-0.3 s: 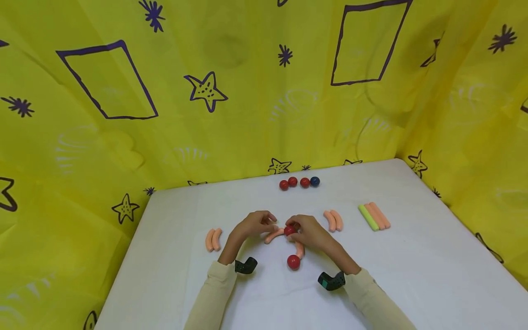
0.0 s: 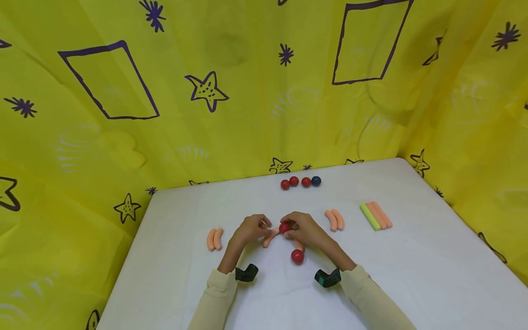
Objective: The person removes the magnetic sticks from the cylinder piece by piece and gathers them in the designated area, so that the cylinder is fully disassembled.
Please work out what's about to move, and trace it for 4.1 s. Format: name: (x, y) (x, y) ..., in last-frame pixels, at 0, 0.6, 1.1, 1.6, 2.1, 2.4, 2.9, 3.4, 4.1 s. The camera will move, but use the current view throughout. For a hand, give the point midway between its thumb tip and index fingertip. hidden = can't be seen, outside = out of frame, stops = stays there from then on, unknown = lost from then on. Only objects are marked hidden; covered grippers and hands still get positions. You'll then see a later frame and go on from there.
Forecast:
curved peach magnetic stick: (271, 237) (270, 233) (269, 233) (270, 233) (268, 231) (262, 226) (225, 219) (203, 230) (200, 238)
left hand: (276, 231) (277, 233) (277, 233) (276, 234) (275, 232) (268, 227) (232, 218) (209, 227) (206, 232)

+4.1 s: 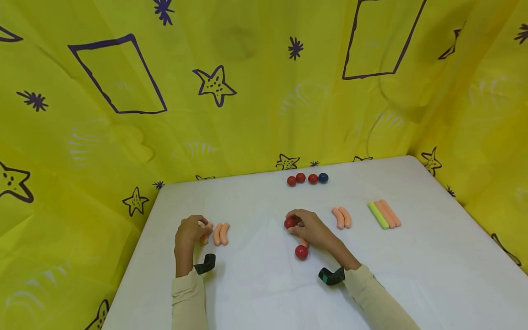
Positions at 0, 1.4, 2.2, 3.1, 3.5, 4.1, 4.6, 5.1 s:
red magnetic ball: (290, 224) (290, 223) (290, 224) (283, 230) (283, 230) (277, 228) (277, 225) (276, 196)
curved peach magnetic stick: (304, 242) (304, 242) (302, 237) (293, 231) stops
red magnetic ball: (301, 252) (301, 252) (301, 253) (310, 246) (310, 246) (312, 245) (311, 246) (307, 247)
left hand: (212, 227) (212, 221) (262, 217) (289, 232) (290, 232) (284, 231) (283, 227) (282, 198)
right hand: (291, 225) (291, 225) (302, 234) (294, 231) stops

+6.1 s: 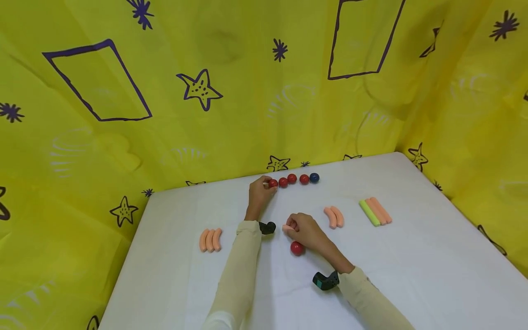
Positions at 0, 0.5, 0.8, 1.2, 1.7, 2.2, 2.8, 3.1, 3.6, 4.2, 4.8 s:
red magnetic ball: (297, 247) (297, 248) (297, 248) (297, 248) (282, 241) (278, 229) (279, 226) (280, 226) (279, 227) (274, 223) (272, 220)
left hand: (278, 184) (278, 184) (278, 184) (273, 184) (275, 199) (279, 217) (284, 226) (286, 227) (287, 228) (282, 226) (278, 221)
right hand: (290, 230) (290, 230) (289, 230) (290, 229) (295, 219) (301, 220) (293, 225) (290, 231) stops

